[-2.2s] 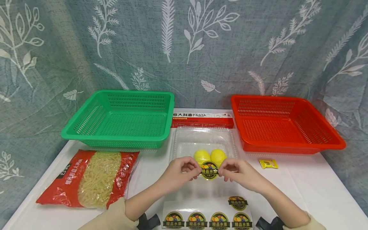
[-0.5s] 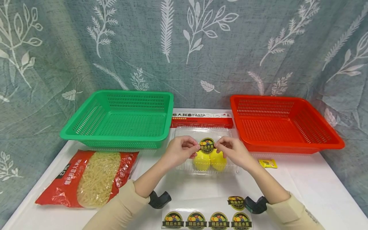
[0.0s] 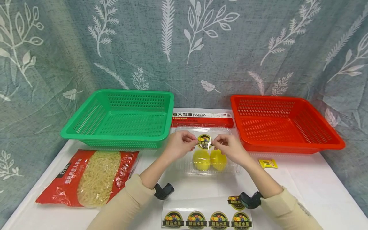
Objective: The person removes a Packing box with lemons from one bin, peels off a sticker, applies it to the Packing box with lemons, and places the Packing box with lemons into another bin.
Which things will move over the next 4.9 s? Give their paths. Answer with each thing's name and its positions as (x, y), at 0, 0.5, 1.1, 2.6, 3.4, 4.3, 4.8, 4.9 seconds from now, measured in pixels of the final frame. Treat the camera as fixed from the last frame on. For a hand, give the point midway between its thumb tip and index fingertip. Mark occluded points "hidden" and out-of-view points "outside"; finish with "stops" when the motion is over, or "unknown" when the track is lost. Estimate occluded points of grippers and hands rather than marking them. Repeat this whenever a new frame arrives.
left hand: (190, 141) (190, 140) (190, 142) (193, 143) (190, 145) (182, 143) (176, 143) (175, 143)

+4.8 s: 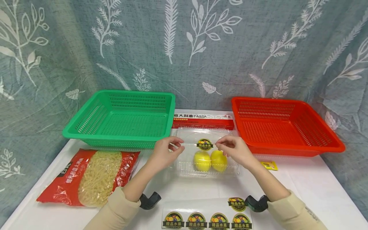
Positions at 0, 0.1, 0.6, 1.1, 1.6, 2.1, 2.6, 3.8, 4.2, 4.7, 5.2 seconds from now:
right hand: (208, 144) (209, 145) (214, 144) (220, 146) (228, 147) (237, 148) (244, 148) (264, 149) (270, 148) (275, 149) (280, 149)

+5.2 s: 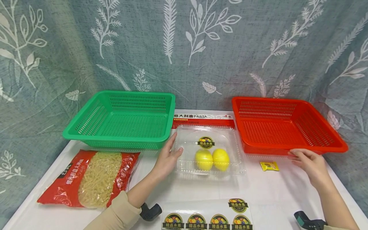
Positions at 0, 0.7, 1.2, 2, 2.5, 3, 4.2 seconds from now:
round black and gold fruit sticker: (205, 143) (207, 140) (210, 139) (212, 131) (220, 120) (228, 112) (256, 107)
clear plastic box with two lemons: (207, 151) (208, 148) (210, 147) (213, 138) (222, 129) (230, 122) (259, 116)
right hand: (282, 149) (288, 147) stops

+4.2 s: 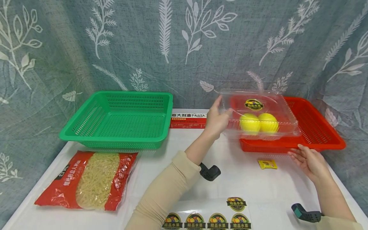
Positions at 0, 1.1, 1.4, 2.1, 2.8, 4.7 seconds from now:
round black and gold fruit sticker: (254, 105) (273, 104) (275, 106) (274, 111) (272, 116) (273, 120)
clear plastic box with two lemons: (256, 114) (275, 113) (277, 114) (276, 118) (272, 122) (272, 125)
left hand: (217, 102) (238, 102) (240, 104) (240, 110) (244, 113) (248, 124)

